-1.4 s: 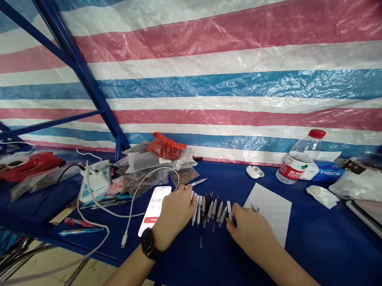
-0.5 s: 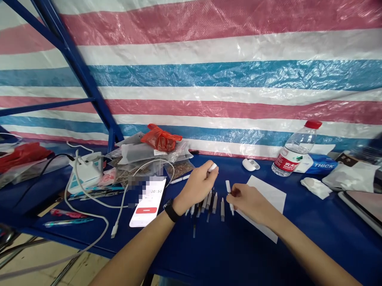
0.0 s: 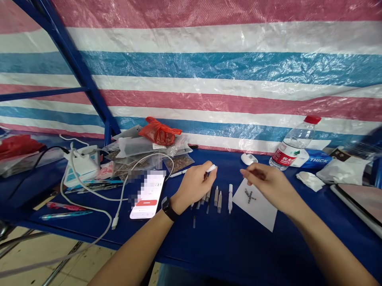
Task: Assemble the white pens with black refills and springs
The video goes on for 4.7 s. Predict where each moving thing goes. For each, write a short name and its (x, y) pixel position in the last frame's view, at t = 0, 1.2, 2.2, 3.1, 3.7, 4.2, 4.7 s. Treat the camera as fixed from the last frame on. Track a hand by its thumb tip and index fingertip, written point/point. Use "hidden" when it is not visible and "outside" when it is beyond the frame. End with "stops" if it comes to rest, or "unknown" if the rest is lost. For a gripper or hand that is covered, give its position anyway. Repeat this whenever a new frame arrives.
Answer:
white pen barrel: (211, 169) (218, 179) (213, 172) (196, 160) (221, 181) stops
black pen refill: hidden hidden hidden hidden (238, 153) (230, 170) (232, 174)
left hand: (215, 169)/(207, 178) (223, 189)/(216, 192) (223, 180)/(218, 184) (204, 161)/(200, 166) (227, 188)/(223, 190) (227, 190)/(227, 190) (229, 192)/(228, 193)
right hand: (240, 169)/(247, 181) (243, 176)/(245, 180) (235, 176)/(239, 178) (201, 182)/(209, 175) (246, 136)/(251, 138) (236, 160)/(242, 154) (233, 161)/(242, 158)

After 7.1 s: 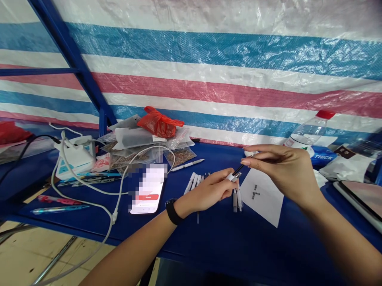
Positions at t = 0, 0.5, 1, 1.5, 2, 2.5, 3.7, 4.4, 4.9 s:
white pen barrel: (230, 177) (230, 178) (228, 174) (219, 163) (218, 163) (220, 164) (232, 181) (237, 182) (233, 180)
black pen refill: (238, 170) (240, 169) (235, 167) (223, 152) (222, 152) (224, 153) (241, 175) (247, 176) hidden
gray pen grip with tip: (235, 202) (235, 202) (235, 202) (235, 202) (235, 202) (235, 202) hidden (267, 170) (250, 177)
left hand: (239, 184)/(235, 188) (240, 184)/(236, 188) (235, 181)/(234, 183) (226, 170)/(225, 171) (226, 170)/(224, 171) (227, 170)/(225, 173) (247, 184)/(233, 194) (246, 181)/(246, 194) (240, 182)/(234, 189)
right hand: (240, 160)/(244, 153) (247, 156)/(253, 151) (249, 150)/(240, 148) (233, 181)/(235, 179) (244, 173)/(242, 170) (257, 176)/(259, 178) (241, 179)/(238, 182) (277, 162)/(275, 164) (257, 174)/(255, 176)

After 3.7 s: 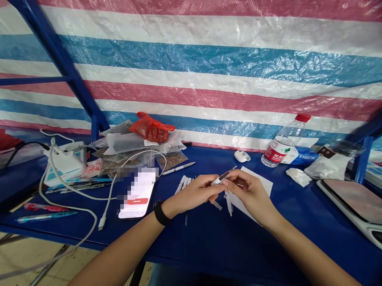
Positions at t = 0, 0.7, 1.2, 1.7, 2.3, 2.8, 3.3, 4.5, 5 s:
white pen barrel: (215, 182) (221, 183) (218, 181) (219, 180) (218, 183) (221, 185) (198, 166) (182, 169) hidden
gray pen grip with tip: hidden (244, 170) (231, 177) (230, 177) (229, 182) (230, 184) (208, 163) (189, 166) hidden
left hand: (229, 184)/(217, 194) (228, 181)/(230, 194) (225, 182)/(220, 190) (224, 182)/(222, 183) (225, 185)/(219, 188) (226, 187)/(219, 190) (203, 170)/(198, 173) (182, 178)/(179, 182) (181, 174)/(179, 176)
right hand: (223, 179)/(223, 183) (253, 162)/(254, 165) (237, 174)/(237, 177) (234, 171)/(233, 178) (233, 170)/(242, 190) (228, 174)/(237, 192) (222, 178)/(223, 180) unknown

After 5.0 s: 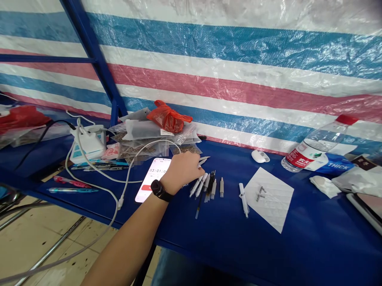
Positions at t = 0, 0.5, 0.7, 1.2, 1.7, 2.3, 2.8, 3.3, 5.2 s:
white pen barrel: hidden (222, 153) (212, 147) (223, 159) (229, 166) (237, 177) (232, 170) (212, 151) (229, 181)
gray pen grip with tip: hidden (316, 170) (273, 163) (275, 181) (283, 179) (276, 175) (267, 176) hidden hidden
small metal spring: hidden hidden hidden hidden hidden (252, 182) (243, 171) hidden (245, 204)
left hand: (197, 168)/(194, 169) (223, 156)/(221, 155) (217, 148)/(212, 150) (229, 158)/(224, 163) (237, 166)/(231, 171) (252, 183)/(244, 188) (243, 170)/(236, 176) (223, 152)/(218, 157) (246, 211)/(242, 207)

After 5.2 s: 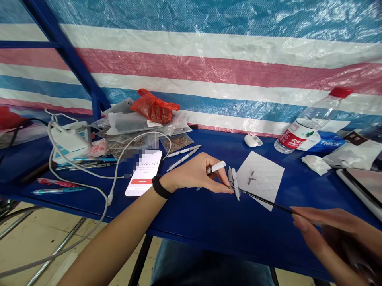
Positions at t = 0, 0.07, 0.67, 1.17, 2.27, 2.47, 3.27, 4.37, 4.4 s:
white pen barrel: (217, 167) (217, 166) (218, 167) (218, 167) (227, 166) (227, 165) (223, 163) (225, 169) (225, 169)
gray pen grip with tip: hidden hidden hidden (322, 246) (276, 162) (274, 161) (265, 156) (246, 158) (246, 158)
black pen refill: hidden hidden hidden (256, 200) (256, 139) (254, 138) (235, 152) (235, 164) (234, 164)
left hand: (233, 195)/(230, 191) (234, 195)/(230, 191) (234, 196)/(230, 192) (234, 194)/(232, 191) (239, 174)/(246, 185) (238, 174)/(247, 184) (237, 170)/(242, 179) (239, 173)/(234, 186) (239, 172)/(231, 185)

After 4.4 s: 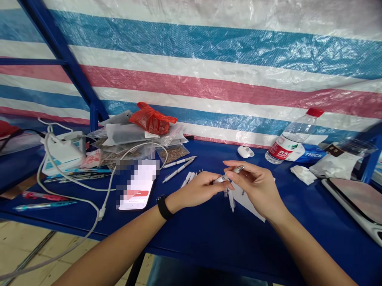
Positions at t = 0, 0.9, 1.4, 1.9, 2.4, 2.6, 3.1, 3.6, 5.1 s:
white pen barrel: (219, 180) (219, 173) (219, 175) (219, 172) (179, 162) (181, 162) hidden hidden hidden
gray pen grip with tip: (237, 170) (229, 171) (229, 173) (226, 171) (189, 159) (190, 159) (190, 159) hidden hidden
white pen barrel: hidden hidden hidden hidden (184, 185) (184, 185) (181, 186) (192, 160) (190, 157)
left hand: (232, 183)/(225, 196) (226, 174)/(222, 178) (227, 178)/(221, 182) (224, 175)/(219, 174) (180, 160)/(180, 160) (184, 162)/(183, 161) (184, 178)/(180, 181) (189, 163)/(187, 166) (194, 165)/(191, 169)
right hand: (226, 173)/(223, 165) (228, 164)/(231, 175) (228, 165)/(236, 178) (226, 164)/(232, 177) (245, 170)/(249, 174) (244, 175)/(249, 180) (245, 181)/(243, 183) (245, 182)/(240, 180) (216, 166)/(218, 167)

